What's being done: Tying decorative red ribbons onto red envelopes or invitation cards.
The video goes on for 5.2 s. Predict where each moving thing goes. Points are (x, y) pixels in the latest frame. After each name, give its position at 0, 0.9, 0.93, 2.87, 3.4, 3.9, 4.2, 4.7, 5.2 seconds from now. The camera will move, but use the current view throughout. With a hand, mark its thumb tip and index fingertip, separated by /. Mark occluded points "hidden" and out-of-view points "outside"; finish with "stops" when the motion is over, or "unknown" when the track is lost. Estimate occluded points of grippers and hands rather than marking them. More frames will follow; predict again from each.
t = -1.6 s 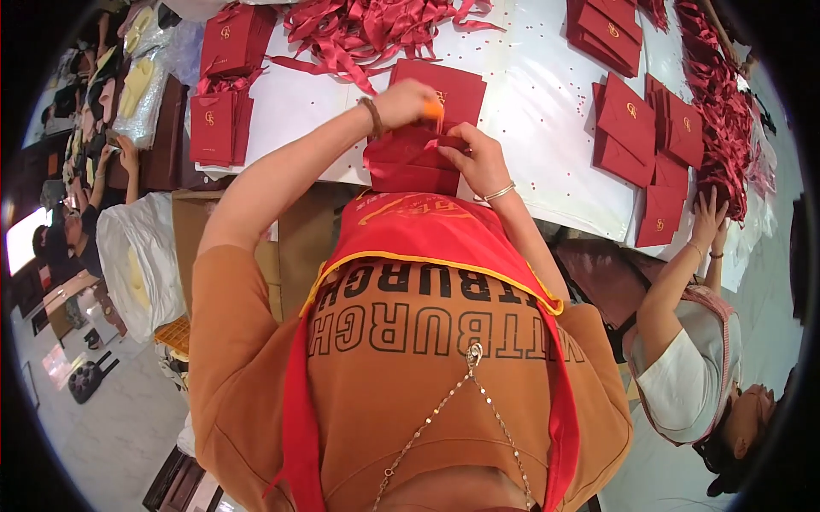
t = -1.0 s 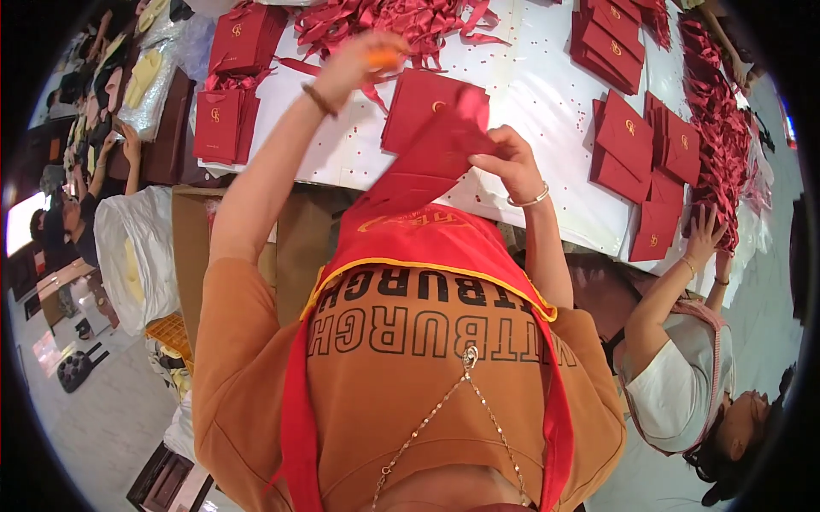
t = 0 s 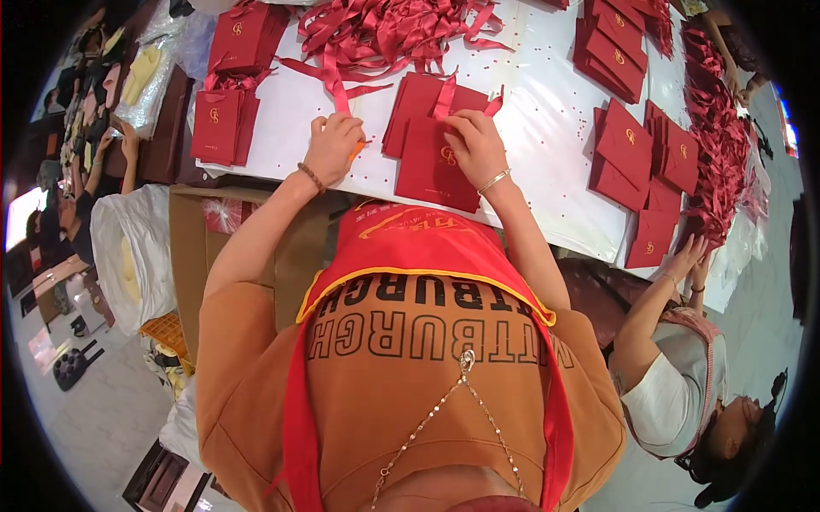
red paper gift bag: (441, 164) (428, 166) (428, 166) (415, 172) (418, 170) (420, 167) (419, 167) stops
red satin ribbon: (446, 97) (446, 97) (446, 97) (446, 97) (446, 97) (446, 97) (446, 97) (446, 97) (409, 103)
red satin ribbon: (337, 90) (344, 106) (343, 106) (364, 160) (369, 130) (361, 128) (365, 121) (377, 134) (370, 141)
left hand: (360, 143)/(363, 136) (411, 136)/(412, 127) (410, 135)/(411, 126) (406, 131)/(402, 131) (374, 84)/(374, 85) (332, 96)/(331, 102) (327, 65)/(325, 58) (343, 97)/(334, 97) (383, 74)/(385, 59)
right hand: (453, 134)/(451, 121) (432, 132)/(433, 120) (431, 136)/(432, 122) (414, 146)/(415, 140) (415, 144)/(415, 136) (419, 138)/(426, 128) (418, 137)/(426, 126) (420, 138)/(427, 128) (421, 145)/(423, 132)

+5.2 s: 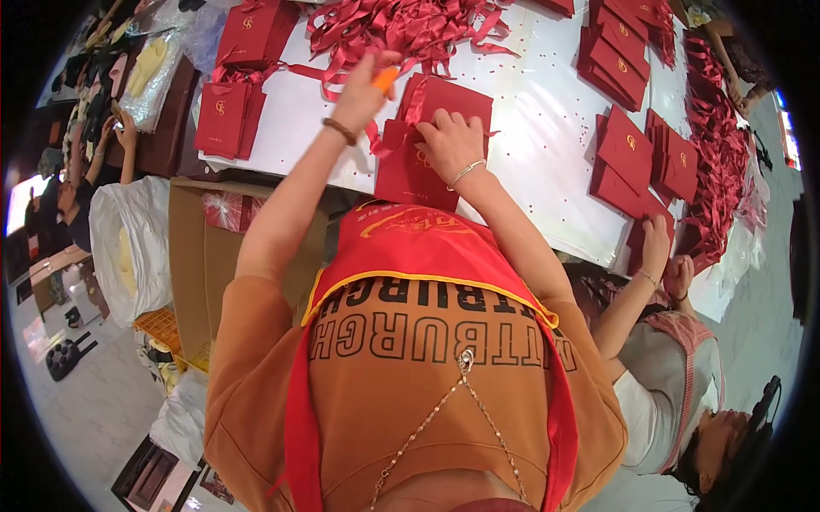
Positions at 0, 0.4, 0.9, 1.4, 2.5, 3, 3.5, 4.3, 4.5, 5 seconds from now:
red paper gift bag: (416, 166) (420, 169) (435, 169) (433, 176) stops
red satin ribbon: (375, 138) (381, 150) (434, 127) (392, 147) (378, 152) (378, 151) (377, 151) (382, 161) (427, 170) (379, 160)
left hand: (392, 73)/(394, 59) (409, 113)/(426, 99) (415, 150)/(433, 137) (436, 149)/(449, 138) (444, 142)/(444, 136) stops
right hand: (425, 145)/(428, 132) (458, 155)/(459, 142) (467, 138)/(469, 127) (458, 148)/(466, 139) (460, 151)/(461, 140) (459, 148)/(460, 129) (457, 146)/(458, 130) (457, 152)/(460, 140) stops

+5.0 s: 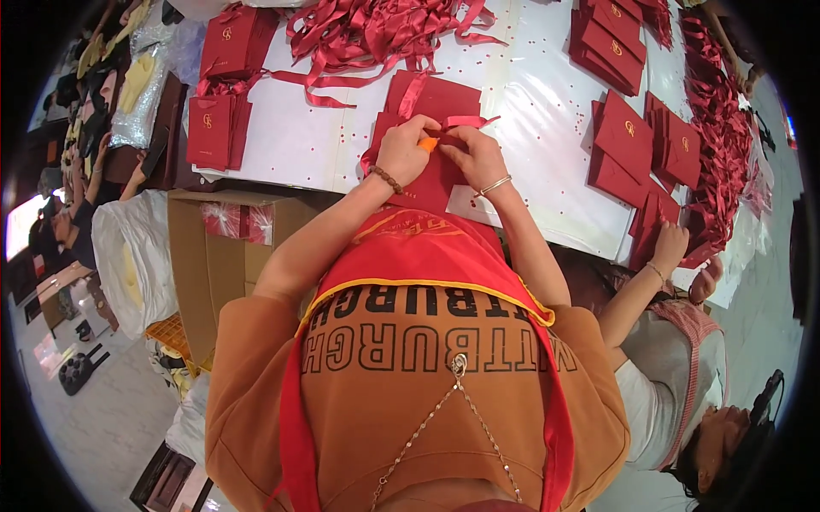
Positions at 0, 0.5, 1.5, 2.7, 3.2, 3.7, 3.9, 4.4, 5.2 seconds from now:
red paper gift bag: (420, 177) (405, 172) (403, 170) (398, 168) (396, 153) (202, 130) (230, 128) (214, 129) (235, 134)
red satin ribbon: (411, 96) (411, 96) (391, 119) (387, 102) (397, 102) (197, 88) (218, 83) (207, 76) (229, 74)
red satin ribbon: (368, 161) (399, 165) (401, 170) (409, 109) (417, 114) (213, 93) (240, 89) (218, 97) (246, 82)
left hand: (430, 141)/(435, 129) (421, 129)/(420, 126) (410, 97)/(398, 100) (395, 55)/(401, 54) (387, 121)/(360, 96) (190, 106)/(185, 94) (217, 109)/(210, 102) (185, 107)/(179, 101) (209, 108)/(203, 100)
right hand: (446, 148)/(449, 135) (439, 152)/(436, 139) (437, 154)/(436, 143) (422, 163)/(437, 119) (421, 113)/(433, 103) (370, 132)/(371, 119) (420, 104)/(422, 95) (411, 97)/(412, 89) (431, 95)/(434, 89)

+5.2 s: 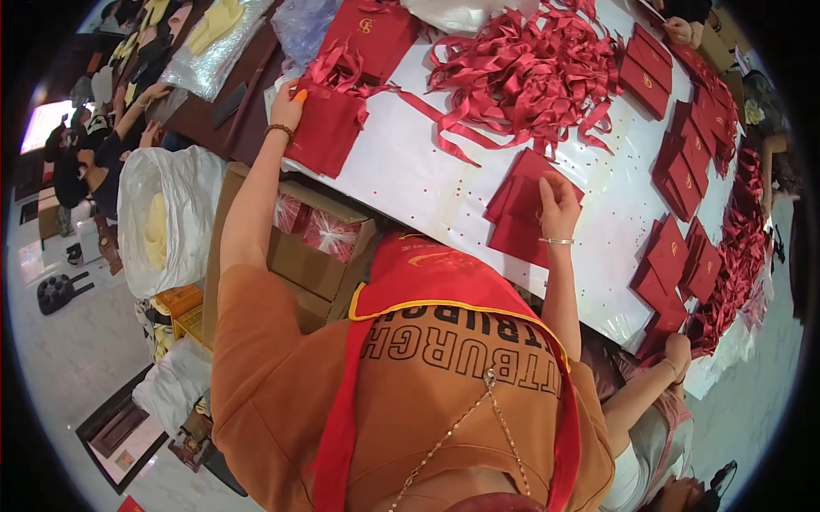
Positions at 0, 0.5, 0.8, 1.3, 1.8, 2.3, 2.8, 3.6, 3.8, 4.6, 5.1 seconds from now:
red paper gift bag: (532, 211) (537, 212) (532, 220) (535, 232) (533, 252) (526, 251) (527, 251) (525, 254) (525, 256) (534, 261) (525, 249)
red satin ribbon: (445, 141) (445, 141) (479, 153) (434, 146) (454, 176) (450, 187) (447, 186) (448, 187) (450, 189) (477, 222) (471, 206)
left hand: (304, 92)/(298, 81) (426, 100)/(426, 80) (478, 176)/(485, 164) (485, 196)/(487, 186) (504, 200)/(511, 196) (514, 212)/(518, 203) (515, 211)/(514, 204) (515, 207)/(513, 204) (517, 212)/(519, 207) (515, 210)/(508, 208) (494, 131)/(484, 126)
right hand: (545, 181)/(547, 175) (535, 192)/(557, 172) (529, 205)/(549, 185) (535, 217)/(551, 201) (530, 227)/(538, 211) (525, 214)/(529, 202) (525, 215)/(528, 202) (526, 215)/(525, 205) (526, 218)/(525, 207) (526, 231)/(531, 226) (525, 215)/(531, 204)

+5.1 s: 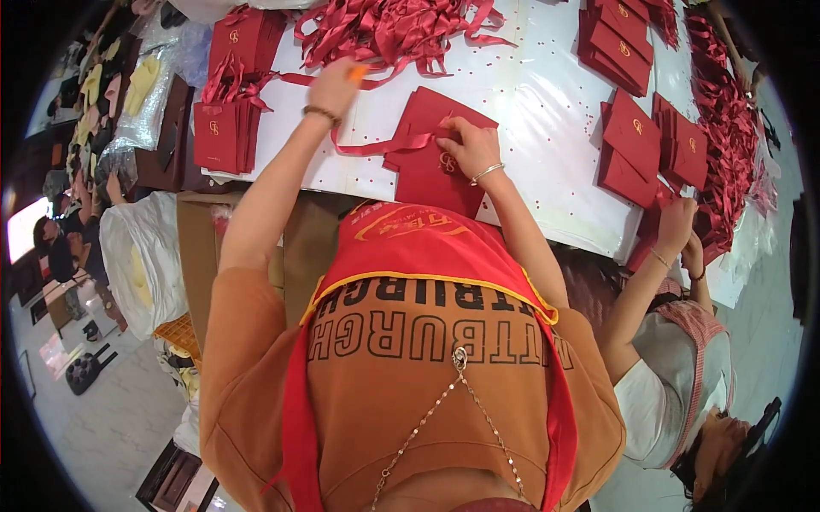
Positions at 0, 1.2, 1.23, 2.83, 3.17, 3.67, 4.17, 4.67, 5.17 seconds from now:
red paper gift bag: (439, 173) (437, 175) (436, 176) (415, 172) (415, 173) (414, 172) (414, 169) (453, 169) (439, 165)
red satin ribbon: (365, 148) (389, 151) (388, 152) (405, 193) (410, 190) (424, 185) (454, 126) (422, 111) (422, 111)
red satin ribbon: (297, 79) (297, 79) (297, 79) (297, 79) (297, 79) (297, 79) (297, 79) (337, 82) (306, 96)
left hand: (371, 72)/(365, 73) (451, 142)/(453, 136) (450, 143)/(453, 137) (439, 144)/(427, 144) (438, 137)/(433, 138) (454, 112)/(450, 114) (435, 127)/(451, 120) (395, 103)/(386, 81) (364, 112)/(363, 107)
right hand: (438, 141)/(443, 129) (465, 152)/(468, 137) (465, 152)/(468, 136) (451, 157)/(452, 145) (450, 159)/(453, 146) (448, 164)/(449, 150) (464, 157)/(475, 147) (514, 120)/(517, 117) (438, 156)/(422, 151)

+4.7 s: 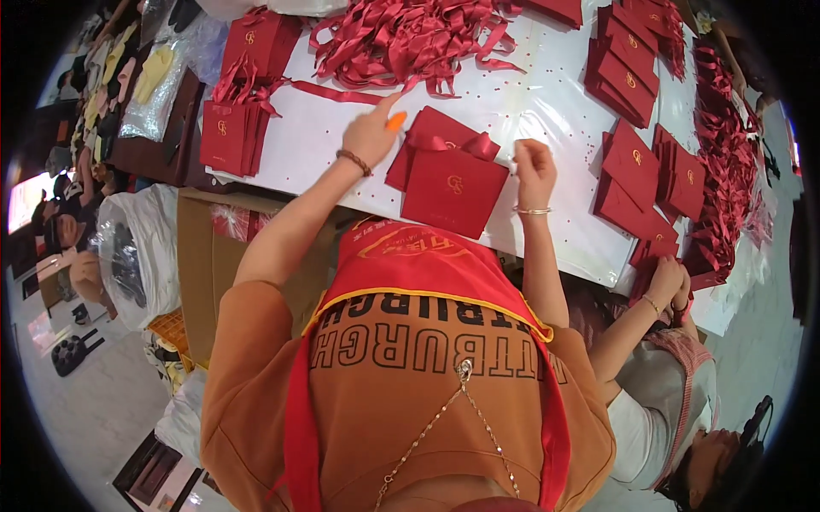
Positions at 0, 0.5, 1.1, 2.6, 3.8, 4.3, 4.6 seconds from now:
red paper gift bag: (454, 189) (440, 185) (441, 185) (436, 193) (441, 191) (434, 188) (434, 190)
red satin ribbon: (442, 143) (442, 143) (435, 105) (451, 126) (427, 130) stops
red satin ribbon: (346, 95) (315, 105) (316, 116) (349, 133) (385, 156) (407, 160) (398, 174)
left hand: (401, 120)/(394, 98) (371, 126)/(370, 121) (387, 130)/(386, 126) (430, 149)/(424, 141) (344, 121)/(329, 125) (419, 120)/(419, 114) (425, 140)/(426, 136)
right hand: (517, 146)/(519, 142) (439, 176)/(425, 170) (456, 132)/(450, 121) (435, 156)/(437, 142) (442, 160)/(449, 147) (428, 160)/(435, 145) (460, 175)/(462, 157)

